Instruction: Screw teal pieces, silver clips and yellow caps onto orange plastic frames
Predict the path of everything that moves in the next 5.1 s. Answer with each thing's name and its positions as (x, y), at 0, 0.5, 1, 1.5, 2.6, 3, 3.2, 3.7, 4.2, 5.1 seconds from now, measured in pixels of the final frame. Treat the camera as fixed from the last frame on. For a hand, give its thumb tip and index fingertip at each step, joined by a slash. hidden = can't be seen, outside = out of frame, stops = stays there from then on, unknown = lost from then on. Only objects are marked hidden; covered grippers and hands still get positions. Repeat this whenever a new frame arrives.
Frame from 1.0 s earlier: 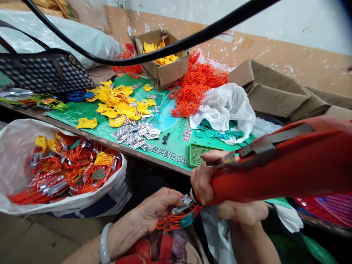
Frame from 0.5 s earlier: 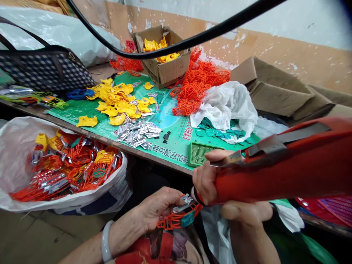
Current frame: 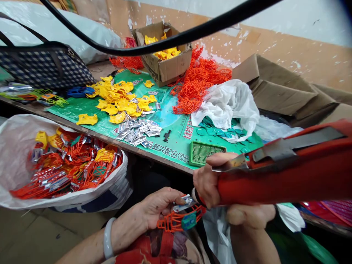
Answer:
red electric screwdriver: hidden hidden hidden (287, 176) (278, 121) (258, 115) (251, 114) (245, 116) (243, 114) hidden
orange plastic frame with teal piece: (181, 219) (181, 215) (180, 211) (179, 210) (177, 177) (179, 164) (180, 162) (181, 162) (180, 161) (180, 166)
left hand: (185, 203)/(184, 204) (187, 203)/(189, 205) (189, 205)/(189, 211) (191, 205)/(190, 209) (178, 173)/(175, 178) (180, 160)/(176, 164) (183, 158)/(179, 162) (183, 158)/(181, 163) (182, 154)/(178, 161) (185, 157)/(181, 162)
right hand: (228, 221)/(210, 159) (234, 218)/(214, 157) (217, 208)/(211, 159) (212, 200)/(211, 160) (225, 132)/(229, 133) (215, 128)/(218, 130) (212, 128)/(216, 129) (208, 128)/(213, 129) (208, 126)/(213, 126) (208, 139)/(215, 122)

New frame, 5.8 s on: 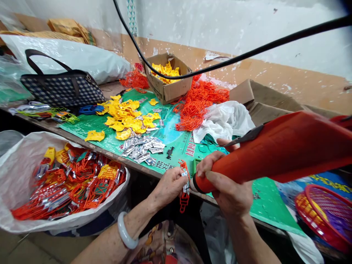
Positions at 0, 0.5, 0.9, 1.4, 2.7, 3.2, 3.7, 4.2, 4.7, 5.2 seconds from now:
red electric screwdriver: (278, 150) (280, 152) (271, 134) (279, 137) (255, 85) stops
orange plastic frame with teal piece: (184, 186) (182, 186) (179, 188) (173, 173) (169, 169) (155, 170) (154, 163) (167, 165) (172, 173) (179, 169)
silver clip: hidden hidden hidden hidden hidden (156, 141) (165, 141) (172, 161) (178, 163) (181, 173)
left hand: (188, 179)/(186, 183) (188, 178)/(185, 182) (180, 172)/(177, 168) (165, 162)/(172, 163) (169, 163)/(175, 165) (155, 163)/(160, 163) (155, 159)/(158, 154) (168, 159)/(168, 156) (176, 165)/(178, 164) (183, 166)/(188, 167)
right hand: (205, 171)/(209, 169) (202, 172)/(207, 175) (226, 146)/(230, 146) (246, 138)/(254, 139) (180, 137)/(180, 128) (155, 141)/(158, 141) (165, 143)/(166, 144) (171, 165)/(171, 157) (178, 162)/(180, 155) (186, 168)/(188, 169)

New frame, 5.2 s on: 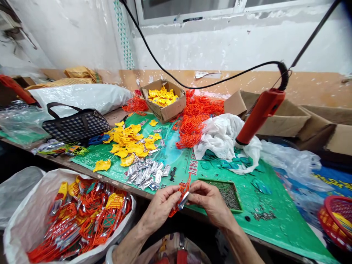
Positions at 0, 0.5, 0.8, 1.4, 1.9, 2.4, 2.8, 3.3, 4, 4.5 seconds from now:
orange plastic frame with teal piece: (180, 197) (193, 191) (193, 192) (189, 194) (188, 194) (194, 194) (195, 195) (195, 195) (191, 193) (189, 191)
silver clip: (183, 200) hidden hidden hidden hidden (193, 206) (196, 211) (195, 211) hidden hidden
left hand: (184, 193)/(190, 191) (187, 211)/(200, 205) (188, 213)/(201, 207) (189, 213)/(198, 213) (191, 214)/(194, 219) (174, 205)/(183, 197) (184, 211)/(195, 203) (183, 214)/(193, 214) (179, 205)/(187, 206) (178, 203)/(185, 204)
right hand: (187, 195)/(190, 195) (197, 210)/(197, 209) (199, 213)/(199, 213) (197, 214)/(198, 215) (198, 210)/(191, 206) (205, 211)/(199, 207) (204, 214)/(200, 208) (203, 216)/(199, 208) (199, 211)/(194, 203) (195, 210)/(192, 203)

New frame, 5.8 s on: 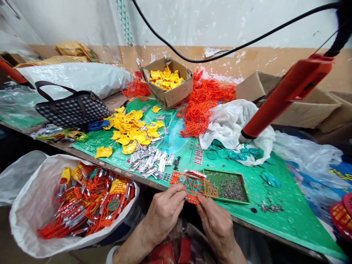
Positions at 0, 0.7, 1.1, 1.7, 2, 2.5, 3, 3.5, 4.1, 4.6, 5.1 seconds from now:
red electric screwdriver: (283, 97) (283, 97) (283, 97) (283, 97) (304, 96) (305, 126) (262, 146) (259, 146) (272, 149) hidden hidden
orange plastic frame with teal piece: (194, 186) (194, 213) (193, 220) (187, 214) (188, 213) (191, 206) (190, 208) (190, 206) stops
silver clip: hidden (193, 228) (195, 225) (191, 204) (191, 204) (193, 198) (194, 197) (194, 195) (194, 193) (195, 197) (197, 197)
left hand: (183, 198)/(190, 197) (190, 241)/(192, 236) (189, 241)/(184, 238) (197, 210)/(200, 210) (197, 209)/(201, 209) (197, 202)/(201, 208) (199, 202)/(200, 205) (199, 201)/(200, 202) (202, 199)/(205, 194) (204, 201)/(206, 194) (205, 202)/(207, 198)

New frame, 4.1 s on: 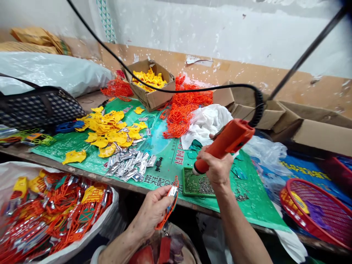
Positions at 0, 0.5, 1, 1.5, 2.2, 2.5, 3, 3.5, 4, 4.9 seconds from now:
red electric screwdriver: (224, 145) (242, 153) (228, 153) (234, 159) (247, 164) (249, 161) (232, 153) (225, 152) (221, 151) (248, 141)
orange plastic frame with teal piece: (169, 204) (170, 207) (171, 205) (171, 205) (172, 206) (171, 204) (168, 197) (172, 192) stops
silver clip: (172, 192) (173, 196) (175, 195) (175, 196) (176, 194) (174, 194) (168, 187) (169, 185) (169, 184) (172, 187)
left hand: (179, 197)/(182, 192) (181, 198)/(183, 193) (182, 200)/(185, 196) (183, 202)/(186, 197) (184, 200)/(188, 194) (183, 197)/(186, 192) (173, 188)/(174, 185) (174, 183)/(173, 182) (173, 183)/(170, 182) (177, 177)/(172, 181)
right hand: (200, 152)/(204, 150) (203, 168)/(212, 149) (195, 169)/(206, 143) (190, 174)/(201, 161) (194, 175)/(208, 157) (201, 173)/(217, 148) (204, 159)/(209, 159) (198, 158)/(203, 157) (196, 157)/(200, 157) (203, 159)/(210, 151)

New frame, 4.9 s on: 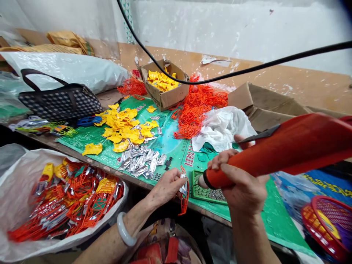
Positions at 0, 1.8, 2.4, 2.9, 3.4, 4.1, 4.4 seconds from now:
red electric screwdriver: (283, 149) (244, 162) (269, 159) (276, 149) (285, 135) stops
orange plastic frame with teal piece: (184, 191) (182, 189) (176, 188) (167, 229) (145, 226) (131, 203) (146, 193)
silver clip: (183, 188) (181, 186) (169, 183) (154, 225) (131, 233) (118, 208) (135, 195)
yellow plastic cap: hidden hidden hidden hidden hidden (136, 142) (159, 154)
left hand: (189, 178)/(183, 182) (188, 177)/(184, 182) (171, 176)/(171, 175) (167, 212)/(174, 201) (145, 209)/(151, 200) (129, 185)/(134, 176) (144, 178)/(148, 168)
right hand: (222, 163)/(230, 156) (186, 174)/(193, 159) (222, 168)/(236, 153) unknown

